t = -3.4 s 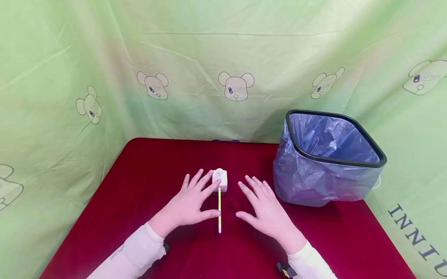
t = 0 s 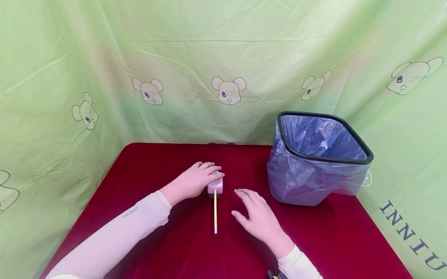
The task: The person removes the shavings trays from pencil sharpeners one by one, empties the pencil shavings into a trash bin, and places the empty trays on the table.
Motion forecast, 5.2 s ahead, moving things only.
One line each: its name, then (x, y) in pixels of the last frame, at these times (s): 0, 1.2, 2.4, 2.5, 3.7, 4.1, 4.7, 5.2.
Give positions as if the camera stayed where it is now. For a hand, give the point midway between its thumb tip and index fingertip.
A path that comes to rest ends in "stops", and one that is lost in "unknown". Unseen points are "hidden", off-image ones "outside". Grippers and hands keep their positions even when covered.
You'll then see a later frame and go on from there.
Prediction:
left hand: (217, 180) (224, 185) (222, 185) (222, 185) (215, 185) (215, 189) stops

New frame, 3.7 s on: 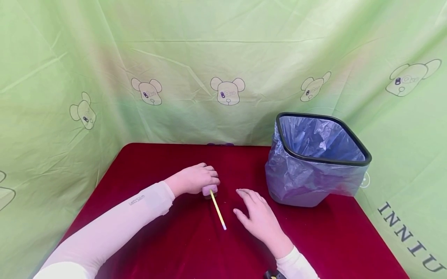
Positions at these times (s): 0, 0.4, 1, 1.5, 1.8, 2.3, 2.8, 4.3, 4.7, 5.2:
left hand: (214, 186) (213, 190) (213, 192) (213, 192) (213, 192) (213, 193) (212, 193) (218, 192) stops
right hand: (240, 202) (241, 202) (241, 201) (240, 202) (239, 202) (237, 203) (234, 202) (222, 198) stops

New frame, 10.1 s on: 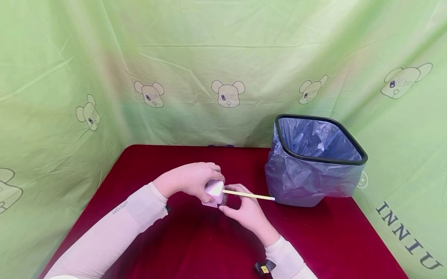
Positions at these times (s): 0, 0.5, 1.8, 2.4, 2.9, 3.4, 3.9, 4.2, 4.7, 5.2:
white and lilac pencil sharpener with yellow pencil: (213, 191) (212, 191) (210, 190) (209, 189) (208, 188) (208, 187) stops
left hand: (220, 195) (219, 195) (217, 192) (216, 192) (215, 191) (215, 189) (214, 189) stops
right hand: (227, 199) (227, 199) (231, 198) (231, 199) (231, 198) (232, 200) (232, 204) (233, 205) stops

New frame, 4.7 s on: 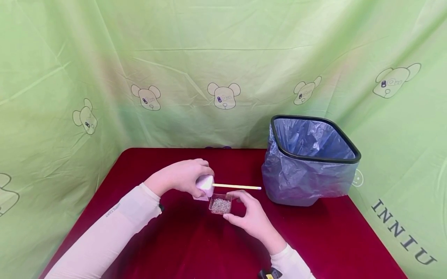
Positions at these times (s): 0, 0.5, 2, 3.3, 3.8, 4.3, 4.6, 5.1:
white and lilac pencil sharpener with yellow pencil: (204, 186) (204, 185) (203, 189) (203, 197) (204, 199) (204, 201) stops
left hand: (210, 189) (209, 187) (210, 191) (209, 200) (210, 202) (210, 204) stops

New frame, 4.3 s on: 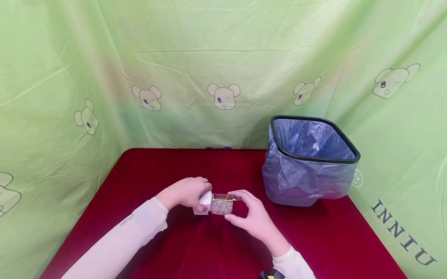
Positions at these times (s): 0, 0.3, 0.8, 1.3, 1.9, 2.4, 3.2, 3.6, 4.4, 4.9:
clear plastic shavings tray: (222, 205) (222, 204) (222, 205) (221, 206) (221, 205) (223, 203) (228, 200) (232, 195) (238, 187) (243, 182)
right hand: (231, 207) (231, 207) (231, 207) (229, 208) (230, 207) (232, 206) (238, 203) (242, 197) (249, 189) (254, 184)

